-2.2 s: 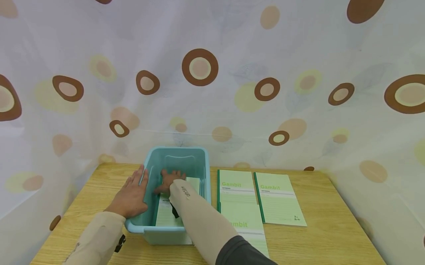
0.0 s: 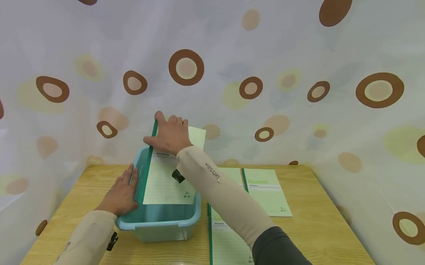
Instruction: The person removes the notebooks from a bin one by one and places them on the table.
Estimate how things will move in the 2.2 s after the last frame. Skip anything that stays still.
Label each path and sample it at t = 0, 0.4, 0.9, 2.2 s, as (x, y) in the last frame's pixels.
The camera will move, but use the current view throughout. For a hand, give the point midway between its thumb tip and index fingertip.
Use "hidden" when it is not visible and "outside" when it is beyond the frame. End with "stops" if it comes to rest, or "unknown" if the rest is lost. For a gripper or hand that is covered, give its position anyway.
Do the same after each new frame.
light green notebook with dark green spine: (173, 166) (208, 163) (270, 204) (278, 233)
right hand: (160, 129) (197, 121) (252, 168) (255, 202)

